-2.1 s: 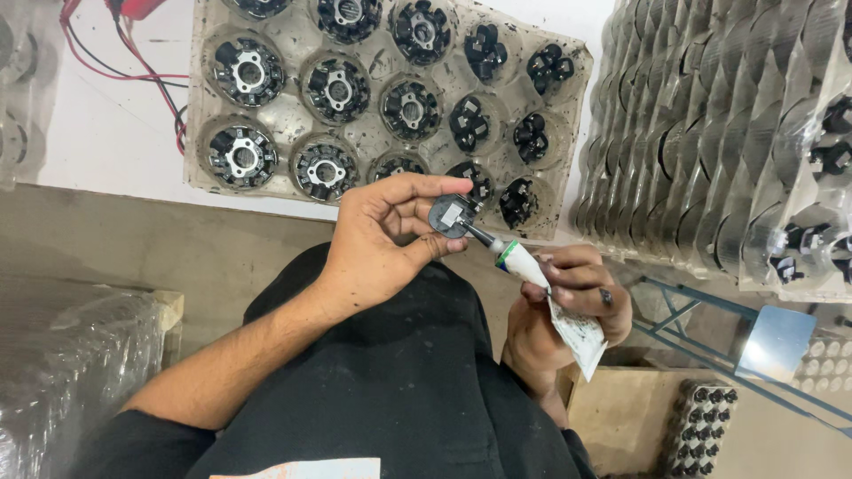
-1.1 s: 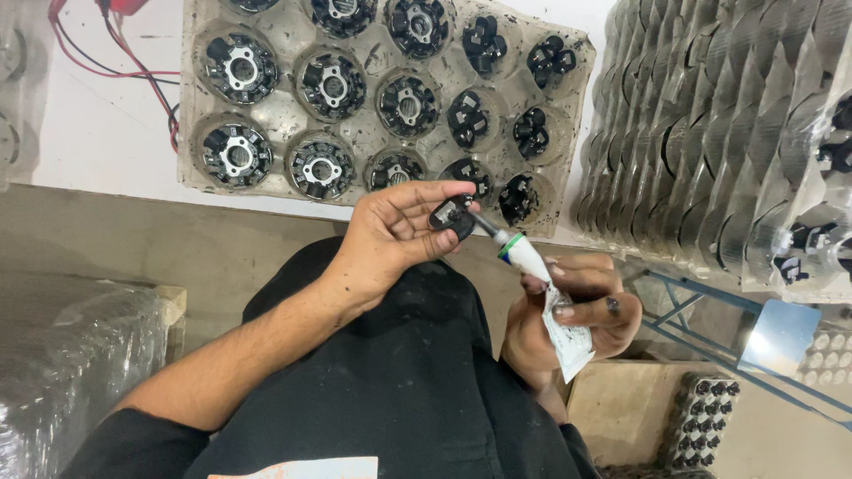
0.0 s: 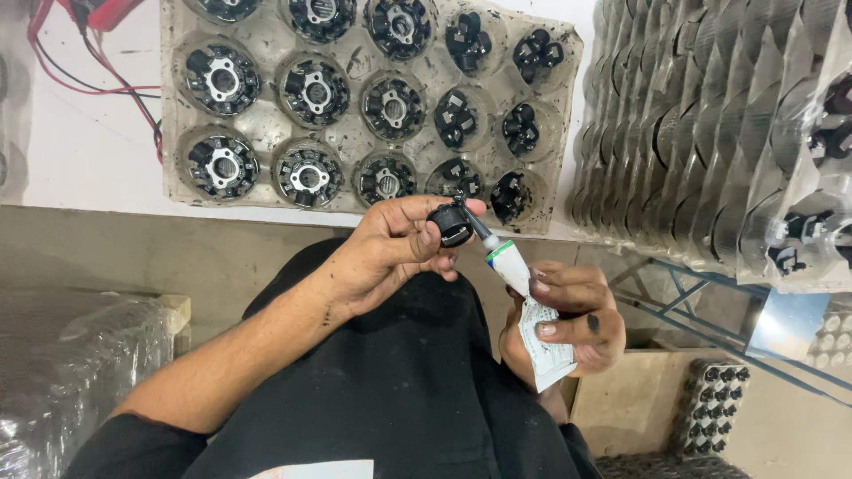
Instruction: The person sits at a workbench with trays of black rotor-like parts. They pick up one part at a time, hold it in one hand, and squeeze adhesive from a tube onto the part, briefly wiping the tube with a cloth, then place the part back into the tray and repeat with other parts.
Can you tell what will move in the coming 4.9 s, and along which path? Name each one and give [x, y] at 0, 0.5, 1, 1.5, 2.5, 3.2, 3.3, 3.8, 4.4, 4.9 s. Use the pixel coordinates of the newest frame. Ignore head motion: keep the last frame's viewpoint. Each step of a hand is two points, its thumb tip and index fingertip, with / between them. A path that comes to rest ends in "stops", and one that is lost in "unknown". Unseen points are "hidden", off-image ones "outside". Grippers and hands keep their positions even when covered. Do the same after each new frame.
white adhesive tube: [522, 285] [540, 279] [607, 322] [737, 380] outside [816, 251] [808, 252] [849, 282] [824, 288] outside
gray knit glove: hidden hidden hidden hidden [846, 218] [833, 223] [820, 241] [824, 243] outside outside
small round black part: [450, 224] [445, 213] [433, 201] [418, 186] hidden hidden hidden hidden hidden hidden
left hand: [432, 226]/[476, 208] [439, 225]/[456, 195] [436, 212]/[429, 189] [422, 202]/[406, 181] [765, 285]/[776, 279] [800, 225]/[794, 219] [791, 222]/[784, 220] [778, 231]/[776, 235] outside outside
right hand: [512, 276]/[553, 316] [531, 279]/[571, 317] [600, 317]/[630, 358] [735, 379]/[758, 413] outside [811, 244]/[824, 258] [804, 245]/[819, 258] [842, 275]/outside [829, 312]/[818, 303] outside/[846, 321]

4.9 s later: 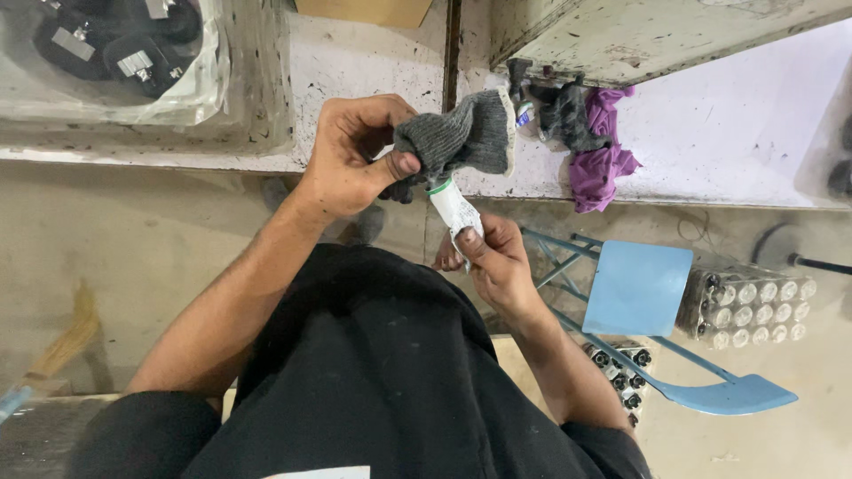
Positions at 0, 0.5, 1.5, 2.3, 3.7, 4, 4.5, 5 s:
white adhesive tube: [455, 212] [455, 232] [451, 243] [442, 267] [461, 249] [443, 246] [441, 249] [435, 246]
gray knit glove: [453, 141] [466, 166] [470, 169] [474, 199] [484, 183] [470, 173] [457, 175] [455, 166]
left hand: [423, 168]/[417, 150] [432, 183]/[429, 169] [441, 200]/[429, 182] [445, 214]/[446, 193] [445, 205]/[450, 183] [431, 192]/[435, 177] [423, 188]/[426, 176] [419, 176]/[428, 159]
right hand: [465, 231]/[450, 247] [461, 255]/[443, 267] [451, 262]/[438, 258] [434, 300]/[423, 293] [481, 240]/[445, 246] [440, 260]/[424, 257] [432, 269]/[420, 282] [433, 259]/[414, 278]

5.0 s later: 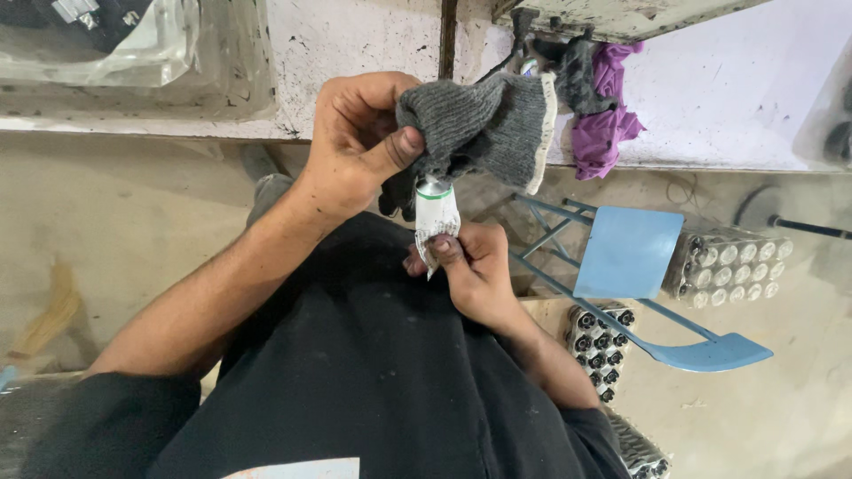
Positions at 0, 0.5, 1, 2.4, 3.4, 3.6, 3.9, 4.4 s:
white adhesive tube: [437, 217] [447, 216] [442, 219] [464, 205] [456, 197] [471, 195] [478, 205] [502, 158]
gray knit glove: [471, 130] [486, 128] [489, 118] [496, 109] [456, 92] [431, 51] [453, 59] [444, 35]
left hand: [424, 142]/[433, 122] [443, 144]/[439, 135] [434, 131]/[434, 126] [457, 122]/[450, 115] [432, 98]/[425, 95] [402, 62]/[416, 60] [418, 66]/[432, 67] [406, 72]/[405, 76]
right hand: [435, 231]/[415, 251] [435, 225]/[422, 226] [450, 266]/[424, 258] [473, 200]/[449, 216] [463, 234]/[446, 228] [467, 269]/[487, 228] [487, 257]/[496, 236] [531, 197]/[541, 164]

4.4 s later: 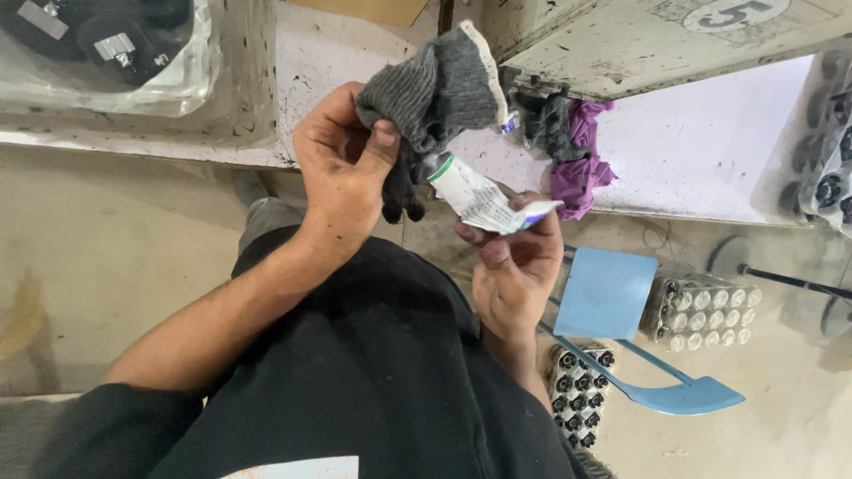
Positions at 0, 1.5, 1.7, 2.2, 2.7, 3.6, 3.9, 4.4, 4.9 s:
white adhesive tube: [482, 200] [472, 192] [500, 168] [494, 168] [349, 171] outside outside outside outside
gray knit glove: [429, 100] [436, 125] [427, 128] [446, 45] [325, 51] hidden hidden hidden hidden
left hand: [398, 120]/[397, 123] [413, 141]/[406, 148] [398, 111]/[411, 125] [385, 59]/[417, 72] [251, 193]/[256, 174] outside outside outside outside
right hand: [507, 236]/[517, 206] [476, 192]/[495, 191] [505, 174]/[511, 163] [503, 178]/[501, 156] [363, 181]/[363, 155] outside outside outside outside

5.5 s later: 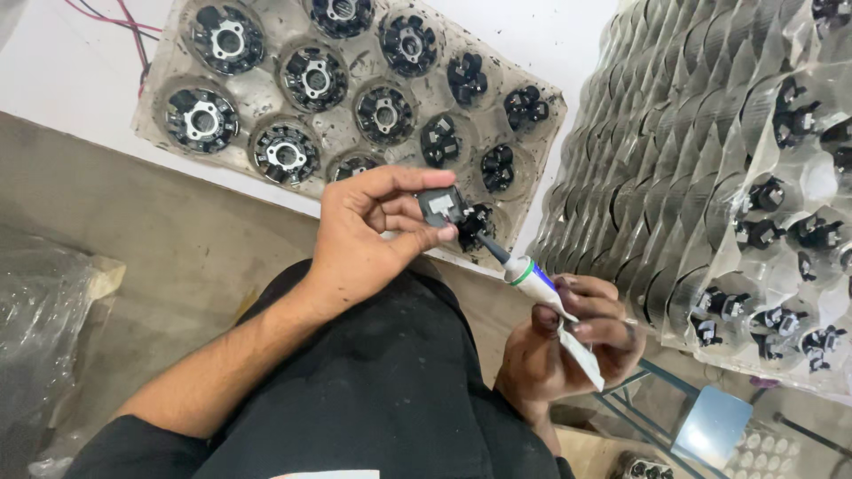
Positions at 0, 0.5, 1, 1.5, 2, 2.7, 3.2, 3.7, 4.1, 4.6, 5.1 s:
white adhesive tube: [549, 301] [516, 298] [508, 281] [502, 277] [497, 279] [514, 266] [503, 266] [504, 261] [600, 294] [573, 335] [610, 361]
small round black part: [441, 206] [424, 204] [418, 198] [419, 190] [414, 187] [425, 206] [426, 213] [422, 210] [417, 199] [422, 208] [426, 216]
left hand: [443, 233]/[446, 180] [418, 224]/[430, 170] [419, 219]/[425, 162] [421, 214]/[427, 156] [416, 213]/[422, 154] [414, 220]/[437, 181] [412, 221]/[441, 193] [400, 207]/[446, 198] [410, 215]/[427, 186] [405, 233]/[411, 232] [447, 249]/[458, 241]
right hand: [544, 300]/[581, 325] [513, 295]/[556, 317] [503, 274]/[530, 294] [495, 274]/[520, 292] [492, 281]/[512, 296] [505, 271]/[534, 278] [499, 259]/[519, 279] [504, 256]/[523, 270] [605, 295]/[626, 309] [577, 330]/[589, 351] [603, 360]/[622, 373]

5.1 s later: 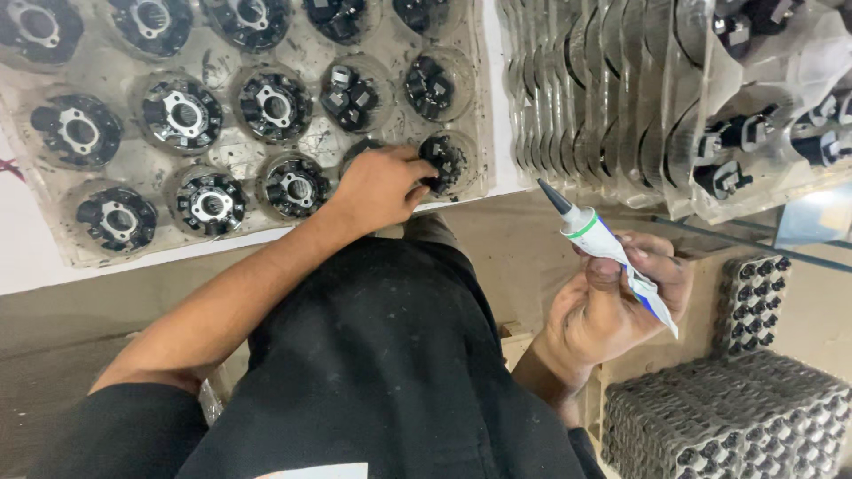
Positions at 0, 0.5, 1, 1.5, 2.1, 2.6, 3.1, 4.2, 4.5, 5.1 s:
white adhesive tube: [614, 257] [635, 255] [646, 220] [574, 232] [524, 294] [513, 293] [512, 286] [507, 277] stops
small round black part: [434, 176] [435, 162] [436, 146] [428, 161] [429, 223] [427, 232] [420, 227] [409, 202] stops
left hand: [420, 194]/[427, 178] [454, 172]/[458, 168] [461, 155]/[447, 110] [430, 180]/[428, 114] [398, 232]/[452, 206] [398, 245]/[453, 208] [391, 234]/[449, 211] [426, 220]/[405, 167] stops
right hand: [601, 264]/[635, 262] [641, 271]/[650, 258] [652, 234]/[672, 224] [551, 239]/[599, 256] [505, 302]/[537, 316] [500, 293]/[528, 317] [501, 291]/[532, 310] [489, 326]/[536, 314] [496, 326]/[545, 320] [494, 314]/[548, 313]

